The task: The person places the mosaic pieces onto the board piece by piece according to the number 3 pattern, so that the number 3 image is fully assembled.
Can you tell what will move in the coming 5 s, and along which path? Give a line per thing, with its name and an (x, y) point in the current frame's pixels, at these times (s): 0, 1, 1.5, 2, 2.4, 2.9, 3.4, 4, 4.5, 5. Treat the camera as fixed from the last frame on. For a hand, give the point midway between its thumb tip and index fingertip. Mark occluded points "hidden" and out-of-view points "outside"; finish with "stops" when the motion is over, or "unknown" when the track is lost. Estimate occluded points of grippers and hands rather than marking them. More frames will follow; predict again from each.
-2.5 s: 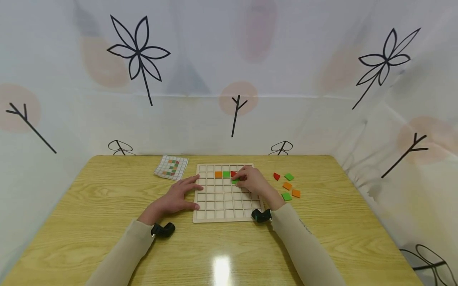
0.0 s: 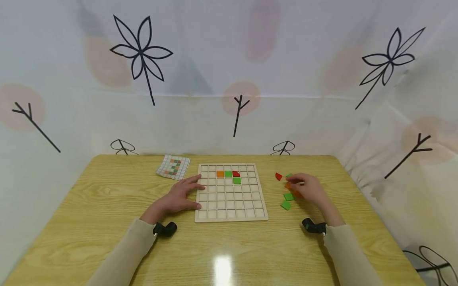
orange square tile: (298, 193) (298, 193) (299, 193) (298, 193) (298, 192) (300, 192) (295, 188) (276, 184) (252, 188) (241, 189)
right hand: (296, 183) (306, 190) (306, 191) (303, 193) (303, 193) (304, 193) (299, 191) (280, 187) (257, 190) (246, 191)

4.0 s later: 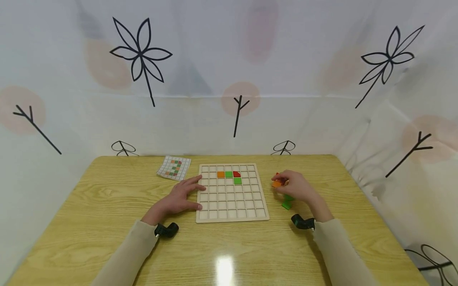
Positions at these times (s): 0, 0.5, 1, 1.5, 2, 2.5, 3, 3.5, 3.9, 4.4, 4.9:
orange square tile: (276, 184) (253, 188) (241, 189) (239, 189) stops
right hand: (281, 186) (257, 190) (246, 191) (244, 191) (243, 191) (243, 190) (243, 189) (250, 184) (267, 182) (290, 186) (297, 191)

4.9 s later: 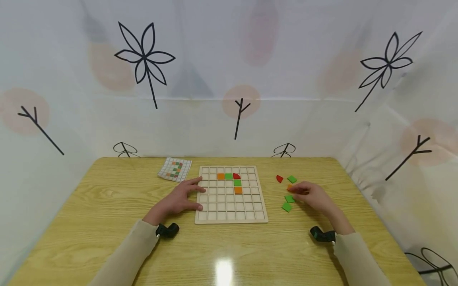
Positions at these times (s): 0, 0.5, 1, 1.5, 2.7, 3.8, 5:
green square tile: (290, 199) (290, 199) (288, 200) (288, 199) (291, 195) (269, 192) (235, 189)
right hand: (297, 193) (299, 195) (296, 199) (293, 201) (297, 197) (274, 194) (240, 192)

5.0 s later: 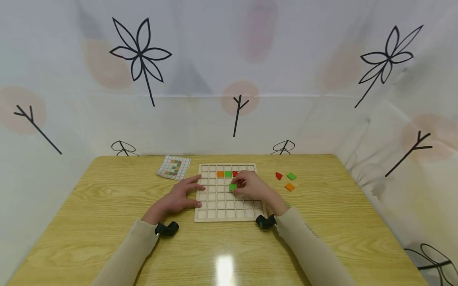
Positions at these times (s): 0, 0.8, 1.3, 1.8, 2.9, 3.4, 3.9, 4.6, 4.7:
right hand: (238, 190) (236, 191) (235, 190) (235, 191) (235, 190) (241, 184) (269, 180) (293, 193) (293, 196)

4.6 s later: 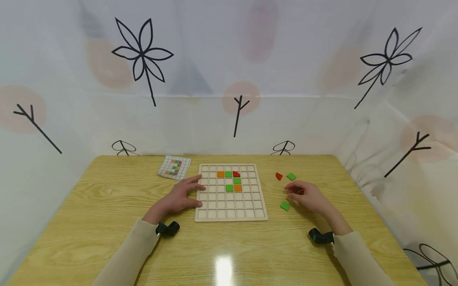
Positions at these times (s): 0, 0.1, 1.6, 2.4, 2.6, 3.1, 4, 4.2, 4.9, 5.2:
green square tile: (286, 206) (286, 206) (283, 206) (283, 205) (284, 205) (284, 203) (274, 192) (268, 193) (246, 194) (240, 196)
right hand: (293, 193) (293, 196) (287, 207) (288, 207) (289, 207) (287, 205) (279, 193) (274, 193) (254, 194) (248, 194)

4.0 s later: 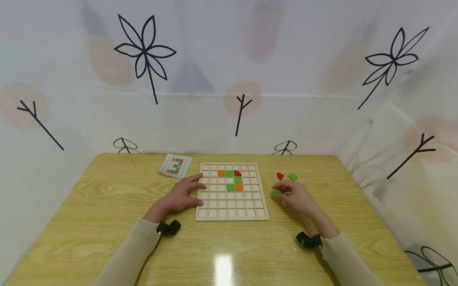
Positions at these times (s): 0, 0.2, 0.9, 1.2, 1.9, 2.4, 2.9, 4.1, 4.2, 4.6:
green square tile: (276, 192) (270, 192) (248, 194) (241, 195) stops
right hand: (280, 193) (275, 193) (255, 193) (249, 194) (247, 195) (247, 196) (247, 195) (277, 177) (281, 176) (287, 176)

